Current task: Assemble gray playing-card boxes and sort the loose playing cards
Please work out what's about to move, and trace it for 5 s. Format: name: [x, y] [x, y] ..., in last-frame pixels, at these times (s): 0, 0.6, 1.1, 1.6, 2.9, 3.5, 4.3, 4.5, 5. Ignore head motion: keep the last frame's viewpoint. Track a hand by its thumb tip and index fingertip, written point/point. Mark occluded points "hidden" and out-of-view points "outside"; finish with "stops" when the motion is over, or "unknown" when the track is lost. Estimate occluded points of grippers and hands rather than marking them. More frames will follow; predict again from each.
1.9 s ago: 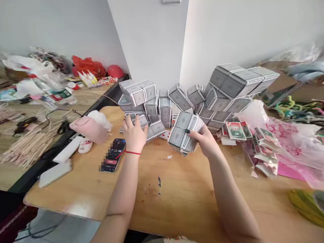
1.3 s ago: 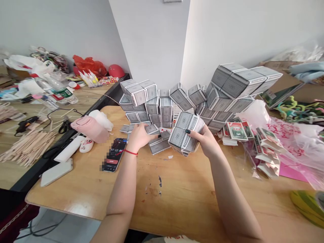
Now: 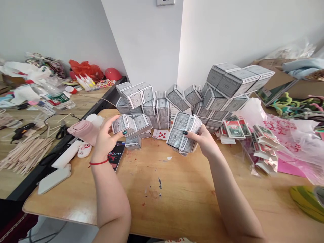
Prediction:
gray playing-card box assembly: [184, 133] [184, 132] [178, 136] [174, 135] [174, 131] [175, 132] stops
small gray playing-card box: [124, 124] [123, 117] stops
left hand: [125, 131]/[120, 117] [127, 128]/[120, 113] [157, 127]/[152, 115] [176, 135]/[165, 122] [160, 125]/[159, 115] [159, 125]/[158, 117] [164, 127]/[163, 118] stops
right hand: [187, 133]/[188, 121] [187, 132]/[190, 119] [178, 137]/[184, 122] [172, 146]/[179, 132] [175, 141]/[173, 132] [175, 138]/[178, 132] [173, 141]/[179, 127] [173, 141]/[178, 126] [173, 143]/[175, 128]

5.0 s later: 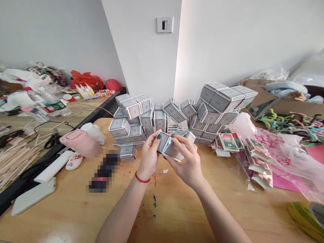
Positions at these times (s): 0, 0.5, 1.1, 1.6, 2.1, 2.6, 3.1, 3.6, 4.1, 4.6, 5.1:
gray playing-card box assembly: [173, 145] [173, 146] [172, 143] [170, 130] [164, 131] [164, 134] [163, 135] [162, 136] [164, 137] [163, 136] [160, 135]
left hand: [161, 139]/[161, 131] [161, 139]/[161, 132] [169, 151]/[162, 135] [170, 150]/[162, 130] [176, 148]/[173, 138] [170, 144]/[171, 137] [169, 144]/[173, 141] [170, 146]/[173, 143] [169, 144]/[173, 138] [167, 141]/[170, 137] [161, 138]/[164, 137]
right hand: [170, 155]/[172, 140] [171, 157]/[171, 141] [171, 158]/[167, 143] [185, 140]/[180, 139] [178, 146]/[180, 133] [179, 147]/[178, 133] [181, 146]/[174, 137] [179, 146]/[173, 137] [178, 147]/[173, 138] [177, 147]/[172, 139] [175, 157]/[169, 142]

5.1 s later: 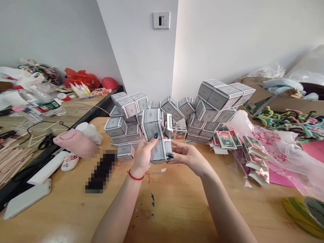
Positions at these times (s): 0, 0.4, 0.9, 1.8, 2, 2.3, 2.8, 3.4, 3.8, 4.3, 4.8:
gray playing-card box assembly: [157, 134] [157, 134] [153, 136] [151, 140] [151, 139] [151, 138] [155, 138] [167, 147] [167, 148] [166, 148] [163, 152]
left hand: [158, 137]/[162, 136] [158, 138]/[161, 134] [154, 136]/[158, 134] [150, 135]/[155, 135] [150, 135]/[156, 135] [150, 136]/[154, 135] [159, 141]/[160, 135] [172, 151]/[174, 143] [168, 147]/[170, 139] [168, 146]/[170, 138] [160, 136]/[165, 139]
right hand: [172, 156]/[166, 141] [170, 158]/[165, 142] [166, 158]/[167, 138] [167, 153]/[160, 141] [167, 155]/[162, 140] [166, 158]/[163, 140] [168, 162]/[167, 138] [177, 151]/[179, 132] [180, 151]/[180, 134] [181, 151]/[183, 135] [174, 152]/[176, 134]

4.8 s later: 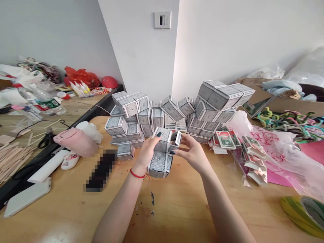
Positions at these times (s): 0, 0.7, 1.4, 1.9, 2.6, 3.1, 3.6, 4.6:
gray playing-card box assembly: [164, 151] [163, 151] [164, 152] [163, 148] [164, 149] [165, 150] [167, 149] [164, 134]
left hand: [161, 136]/[165, 138] [163, 139]/[166, 143] [166, 142]/[168, 141] [163, 139]/[166, 134] [164, 138]/[167, 132] [164, 138]/[167, 135] [164, 138]/[168, 137] [166, 141]/[167, 134]

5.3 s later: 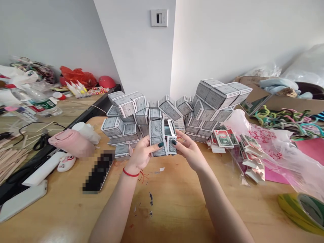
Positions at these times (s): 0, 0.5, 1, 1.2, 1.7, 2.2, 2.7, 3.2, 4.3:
gray playing-card box assembly: [162, 138] [161, 140] [161, 140] [161, 141] [162, 141] [161, 142] [163, 144] [161, 149] [164, 150]
left hand: [163, 145]/[163, 136] [161, 148]/[162, 137] [162, 149]/[163, 137] [161, 145]/[163, 137] [161, 145]/[164, 137] [161, 144]/[163, 136] [165, 148]/[168, 139] [156, 135]/[159, 134] [158, 137]/[160, 140]
right hand: [176, 142]/[175, 130] [175, 143]/[172, 131] [174, 144]/[172, 132] [174, 145]/[173, 131] [175, 145]/[173, 131] [171, 151]/[172, 132] [174, 143]/[173, 131] [169, 144]/[169, 133] [171, 143]/[170, 136]

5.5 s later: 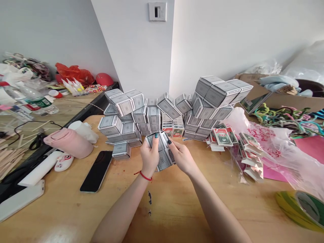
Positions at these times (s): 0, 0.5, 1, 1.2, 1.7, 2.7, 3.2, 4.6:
gray playing-card box assembly: [162, 150] [162, 148] [160, 147] [160, 147] [160, 141] [160, 145] [163, 142] [166, 146]
left hand: [157, 138]/[159, 140] [166, 141]/[161, 135] [163, 139]/[158, 133] [160, 137]/[158, 132] [163, 139]/[153, 133] [154, 138]/[156, 134] [157, 140]/[156, 133] [163, 145]/[161, 127]
right hand: [169, 143]/[163, 137] [170, 141]/[166, 134] [166, 146]/[164, 134] [166, 148]/[164, 134] [164, 154]/[165, 133] [169, 143]/[164, 143] [170, 145]/[162, 142] [166, 155]/[168, 133]

